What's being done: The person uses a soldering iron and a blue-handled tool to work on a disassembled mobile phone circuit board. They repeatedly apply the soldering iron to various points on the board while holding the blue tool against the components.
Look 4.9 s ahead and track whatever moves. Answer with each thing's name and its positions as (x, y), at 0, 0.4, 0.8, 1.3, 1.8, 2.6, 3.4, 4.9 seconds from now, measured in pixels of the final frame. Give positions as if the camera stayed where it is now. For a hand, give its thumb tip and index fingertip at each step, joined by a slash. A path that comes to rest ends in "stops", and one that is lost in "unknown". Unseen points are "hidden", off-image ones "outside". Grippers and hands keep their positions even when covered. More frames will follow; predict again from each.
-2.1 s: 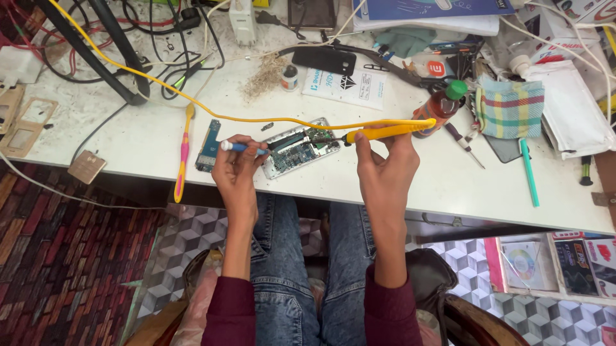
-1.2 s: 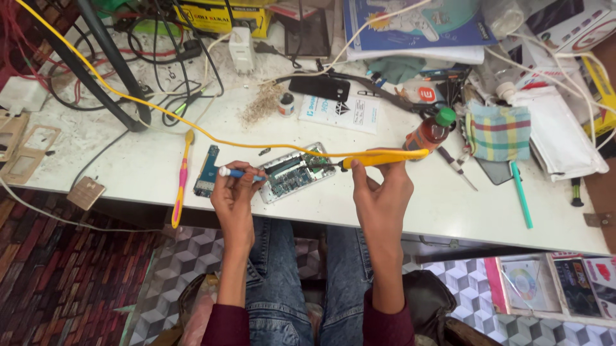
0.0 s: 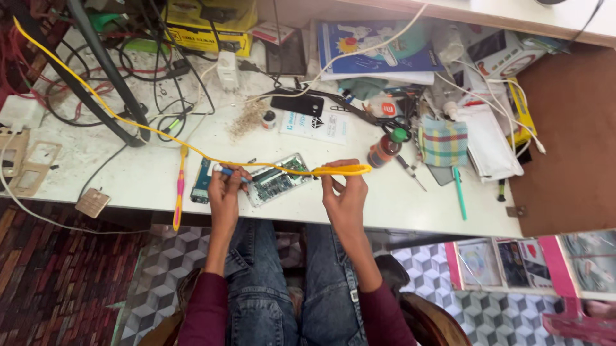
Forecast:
yellow soldering iron: (334, 170) (340, 167) (337, 169) (338, 167) (337, 164) (315, 161) (320, 160) (312, 135)
right hand: (324, 173)/(330, 164) (328, 172)/(338, 163) (327, 172)/(334, 163) (328, 170)/(336, 161) (327, 167)/(336, 158) (303, 162)/(311, 155) (308, 159)/(314, 154) (302, 135)/(313, 126)

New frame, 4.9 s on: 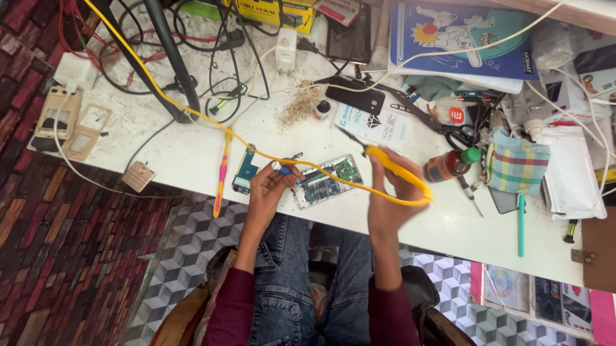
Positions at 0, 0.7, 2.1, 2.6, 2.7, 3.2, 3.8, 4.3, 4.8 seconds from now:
yellow soldering iron: (387, 162) (384, 197) (375, 200) (375, 196) (373, 199) (381, 196) (381, 194) (386, 190) (383, 189)
right hand: (375, 159)/(391, 153) (370, 194)/(382, 185) (361, 196)/(366, 191) (363, 197)/(369, 191) (363, 198)/(370, 193) (367, 194)/(378, 188) (368, 193)/(381, 185) stops

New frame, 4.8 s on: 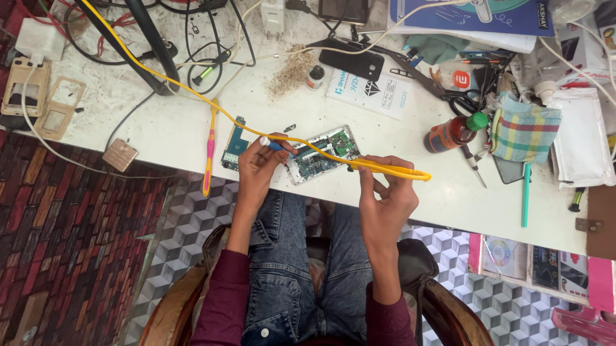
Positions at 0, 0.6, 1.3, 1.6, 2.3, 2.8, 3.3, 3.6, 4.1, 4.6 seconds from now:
blue-handled precision screwdriver: (276, 146) (288, 156) (281, 149) (275, 145) (282, 149) (282, 150) (279, 149) (277, 149) stops
left hand: (286, 150)/(286, 137) (291, 159)/(275, 149) (287, 153)/(270, 136) (280, 153)/(261, 134) (288, 156)/(270, 137) (286, 155)/(271, 140) (283, 157)/(266, 139) (282, 156)/(262, 136) stops
right hand: (364, 167)/(378, 158) (358, 165)/(367, 158) (359, 167)/(369, 159) (360, 168)/(369, 160) (357, 168)/(365, 160) (356, 167)/(364, 160) (359, 166)/(368, 161) (362, 167)/(371, 160) (364, 168)/(376, 160) (366, 168)/(377, 160)

